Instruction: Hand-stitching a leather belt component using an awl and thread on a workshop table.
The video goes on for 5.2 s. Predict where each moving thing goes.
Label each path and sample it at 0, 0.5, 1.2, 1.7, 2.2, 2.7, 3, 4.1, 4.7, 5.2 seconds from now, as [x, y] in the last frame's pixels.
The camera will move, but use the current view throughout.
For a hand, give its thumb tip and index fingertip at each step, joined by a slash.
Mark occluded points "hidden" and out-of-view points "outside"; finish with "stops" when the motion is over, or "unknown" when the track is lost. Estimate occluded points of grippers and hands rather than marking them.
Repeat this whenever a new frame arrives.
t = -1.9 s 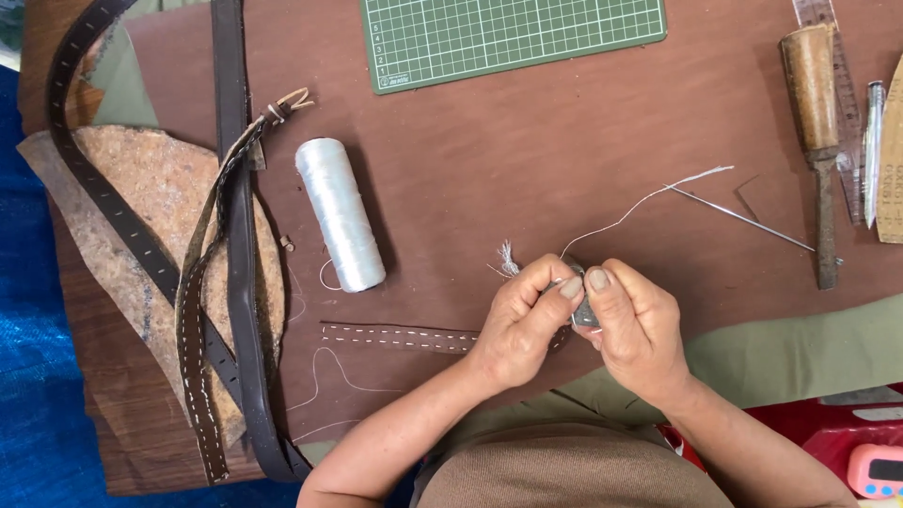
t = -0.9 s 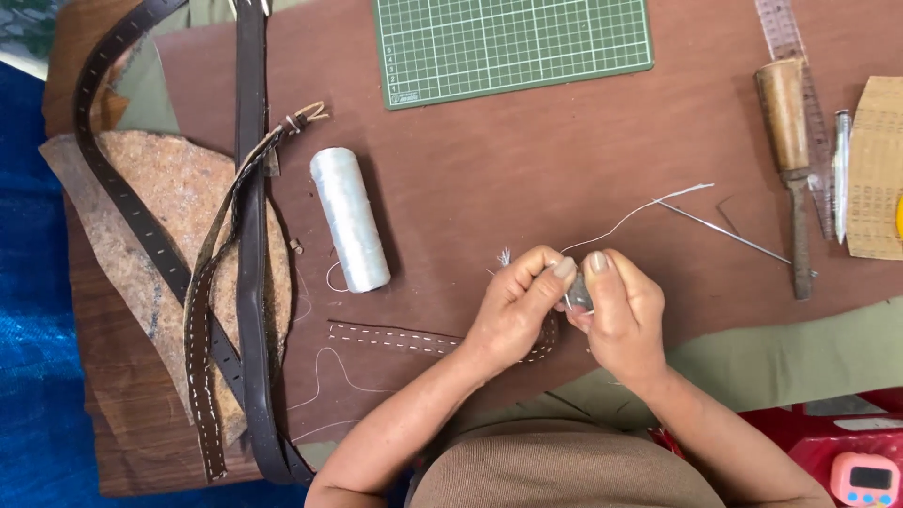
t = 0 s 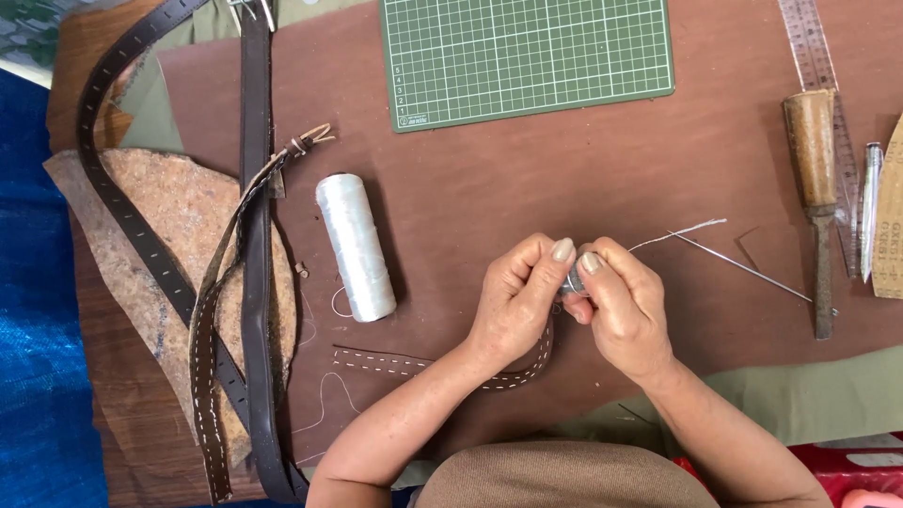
brown leather strap with white stitching: [528, 375] [431, 353] [525, 396] [527, 391] [442, 366] [509, 394] [524, 401] [520, 378] stops
length of white thread: [649, 241] [637, 220] [661, 263] [661, 257] [642, 236] [672, 283] [676, 296] [617, 281] stops
left hand: [577, 245]/[588, 280] [575, 240]/[578, 285] [575, 256]/[584, 294] [576, 280]/[581, 294] [584, 273]/[586, 295] [564, 301]/[544, 255] [520, 261]/[514, 238] [492, 206]/[487, 200] [484, 213]/[483, 209] [481, 214]/[481, 211]
right hand: [591, 257]/[584, 298] [594, 259]/[595, 302] [593, 264]/[588, 302] [595, 258]/[589, 306] [606, 257]/[595, 296] [578, 241]/[573, 282] [552, 251]/[560, 244] [553, 277]/[562, 256] [561, 258]/[541, 278] [553, 260]/[528, 275]

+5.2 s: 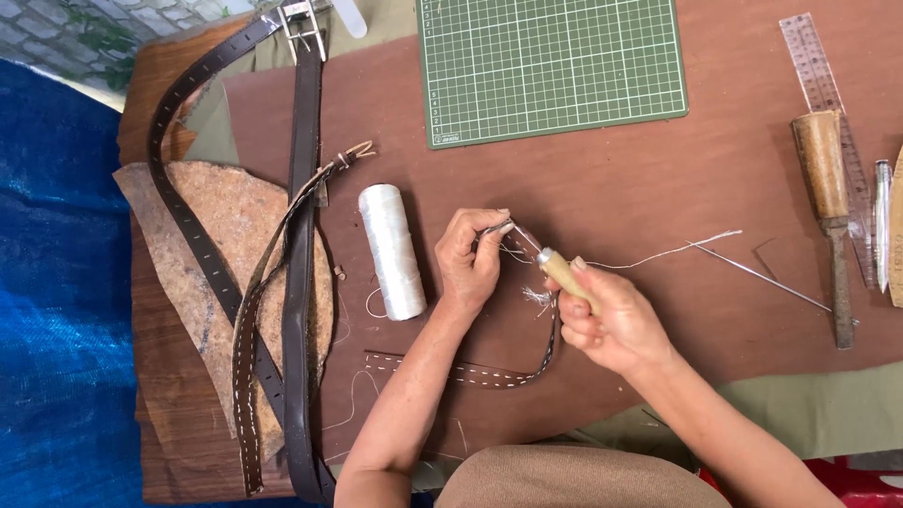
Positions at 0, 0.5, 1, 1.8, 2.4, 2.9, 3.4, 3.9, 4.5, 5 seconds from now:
brown leather strap with white stitching: [540, 371] [538, 380] [541, 377] [544, 378] [546, 380] [548, 384] [543, 382] [547, 367] [556, 367] [562, 373]
wooden-handled stitching awl: [557, 267] [550, 273] [559, 272] [557, 267] [555, 270] [544, 280] [538, 288] [507, 282] [507, 295] [518, 305]
length of white thread: [631, 265] [631, 265] [631, 265] [631, 265] [631, 265] [631, 265] [631, 265] [548, 266] [544, 266] [639, 256]
left hand: [506, 223]/[506, 220] [498, 221]/[493, 214] [503, 224]/[499, 220] [500, 225]/[500, 223] [506, 229]/[508, 231] [503, 231]/[503, 229] [508, 233]/[508, 227] [488, 223]/[495, 213] [496, 243]/[506, 235] [519, 252]/[527, 246]
right hand: [572, 267]/[549, 282] [570, 273]/[553, 286] [580, 282]/[563, 276] [562, 282]/[563, 263] [559, 287]/[563, 263] [562, 281]/[536, 285] [553, 303]/[535, 306] [567, 268]/[563, 254] [563, 271]/[554, 262] [535, 271]/[530, 260]

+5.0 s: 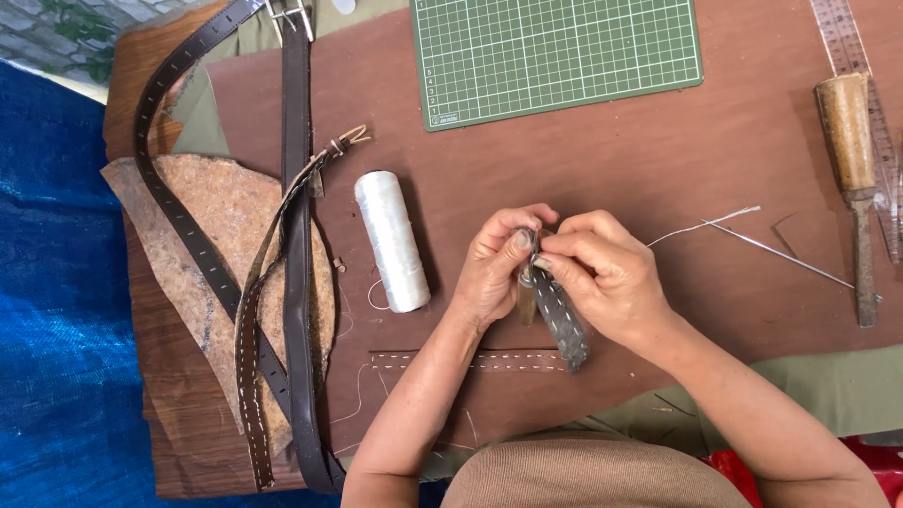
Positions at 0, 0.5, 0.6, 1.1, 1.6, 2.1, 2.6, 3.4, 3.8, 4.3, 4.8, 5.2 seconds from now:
brown leather strap with white stitching: [574, 358] [593, 350] [595, 348] [590, 351] [590, 351] [586, 349] [588, 348] [586, 349] [591, 348] [573, 348] [549, 346] [545, 344]
wooden-handled stitching awl: [526, 289] [530, 286] [531, 285] [525, 287] [523, 287] [520, 285] [521, 285] [516, 284] [529, 297] [597, 299] [594, 292] [543, 254]
length of white thread: [663, 237] [557, 256] [558, 256] [571, 246] [563, 234] [556, 232] [558, 229] [575, 268] [588, 268] [561, 267] [514, 196] [512, 244]
left hand: [526, 233]/[534, 227] [539, 230]/[546, 221] [542, 231]/[549, 222] [540, 234]/[548, 227] [541, 237]/[550, 228] [536, 232]/[543, 226] [536, 232]/[544, 226] [530, 222]/[536, 215] [540, 237]/[547, 229] [538, 243]/[547, 237] [529, 239]/[531, 232] [498, 211]/[500, 205]
right hand: [544, 254]/[538, 242] [571, 255]/[570, 251] [574, 254]/[573, 249] [587, 237]/[579, 238] [569, 208]/[568, 220] [561, 211]/[561, 222] [567, 215]/[566, 225] [552, 218]/[555, 224] [563, 213]/[558, 216] [518, 207]/[517, 205] [531, 179]/[528, 158] [532, 262]/[533, 253]

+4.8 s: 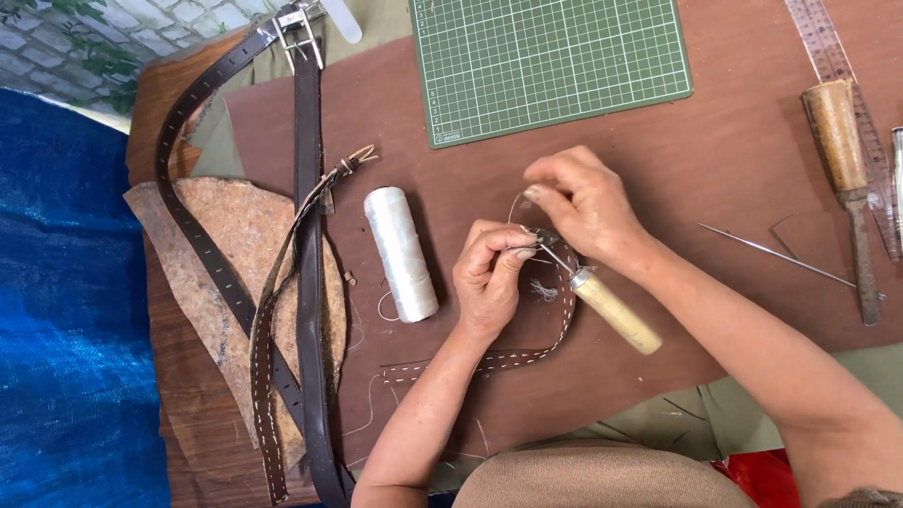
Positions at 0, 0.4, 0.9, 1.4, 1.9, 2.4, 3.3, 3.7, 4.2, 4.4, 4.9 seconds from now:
brown leather strap with white stitching: [553, 347] [550, 346] [541, 355] [562, 357] [569, 362] [564, 358] [552, 310] [558, 313] [561, 312] [559, 313] [564, 305]
wooden-handled stitching awl: [594, 294] [545, 261] [562, 293] [574, 281] [578, 298] [581, 305] [565, 242] [566, 251] [588, 236] stops
length of white thread: [515, 206] [514, 251] [528, 259] [519, 202] [547, 282] [550, 283] [551, 235] [540, 237] [543, 246] stops
left hand: [530, 245]/[531, 239] [500, 220]/[501, 215] [504, 217]/[504, 209] [518, 226]/[508, 205] [544, 234]/[544, 227] [539, 233]/[541, 225] [533, 189]/[535, 187] [515, 181]/[523, 180] [521, 187]/[528, 188] [529, 193]/[531, 186] [527, 194]/[531, 188]
right hand: [531, 190]/[527, 170] [534, 268]/[535, 260] [554, 272]/[536, 292] [571, 254]/[552, 279] [570, 276]/[554, 292] [570, 283]/[558, 301] [554, 254]/[577, 246] [557, 256]/[553, 265] [582, 243]/[579, 229] [581, 243]/[577, 222] [574, 244]/[586, 214]

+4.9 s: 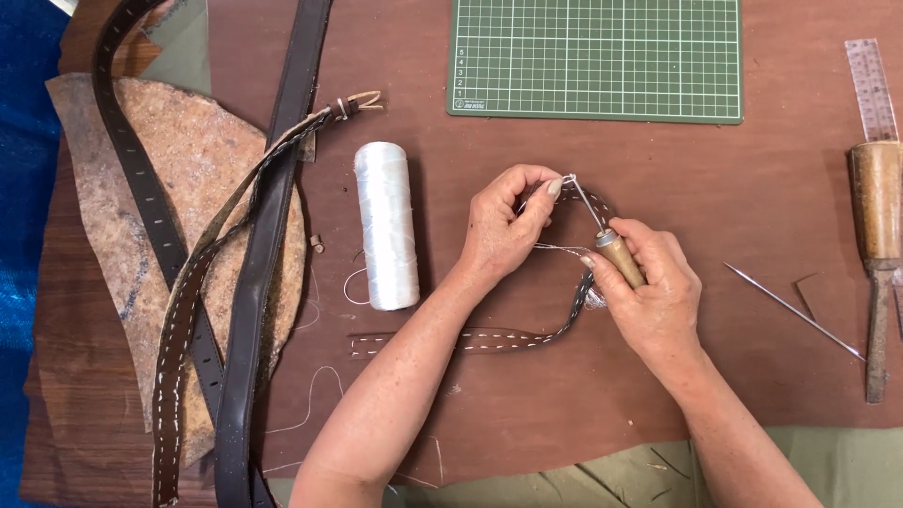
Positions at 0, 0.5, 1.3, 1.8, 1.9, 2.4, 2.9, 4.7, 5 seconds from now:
brown leather strap with white stitching: [570, 322] [573, 329] [576, 329] [584, 329] [586, 325] [590, 326] [596, 328] [600, 328] [604, 332]
wooden-handled stitching awl: [612, 246] [611, 252] [675, 244] [635, 187] [620, 191] [660, 183] [672, 183] hidden [674, 185]
length of white thread: [560, 248] [557, 250] [567, 257] [574, 262] [574, 261] [584, 253] [599, 191] [705, 199] [705, 199]
left hand: [555, 183]/[560, 178] [544, 175]/[551, 175] [553, 180]/[566, 179] [561, 187]/[577, 176] [563, 188]/[580, 176] [594, 220]/[559, 177] [573, 194]/[567, 188] [553, 173]/[560, 162] [566, 183]/[573, 171]
right hand: [592, 254]/[615, 221] [596, 257]/[611, 229] [622, 245]/[636, 229] [583, 190]/[592, 182] [578, 197]/[587, 187] [607, 189]/[613, 181] [615, 185]/[619, 180] [872, 133]/[862, 142] [626, 191]/[636, 166]

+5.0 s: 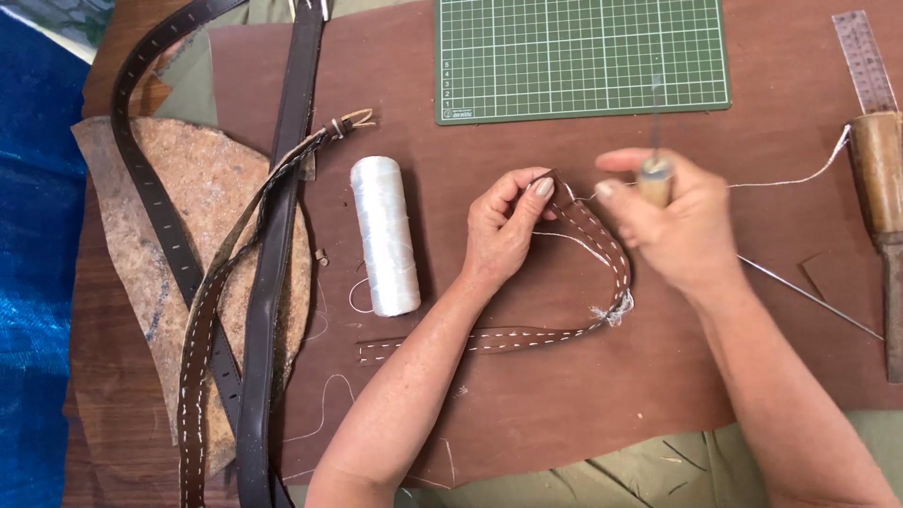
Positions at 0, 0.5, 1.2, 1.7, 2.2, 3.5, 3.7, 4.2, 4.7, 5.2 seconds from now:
wooden-handled stitching awl: [655, 176] [624, 192] [625, 188] [568, 226] [568, 226] [596, 202] [593, 200] [592, 202] [592, 200] [615, 214]
length of white thread: [755, 183] [698, 186] [700, 182] [662, 178] [662, 178] [662, 178] [662, 178] [662, 178] [662, 178] [684, 180]
left hand: [550, 183]/[556, 170] [551, 185]/[555, 173] [555, 192]/[551, 173] [534, 175]/[526, 155] [530, 173]/[524, 154] [553, 191]/[561, 177] [553, 191]/[554, 170] [555, 193]/[560, 171] [560, 196]/[562, 171] [587, 207]/[588, 182]
right hand: [609, 186]/[617, 160] [579, 208]/[585, 184] [578, 198]/[593, 176] [569, 228]/[552, 200] [575, 230]/[553, 209] [611, 198]/[585, 190] [610, 201]/[583, 191] [608, 199]/[585, 190] [605, 200]/[588, 191] [603, 205]/[590, 192]

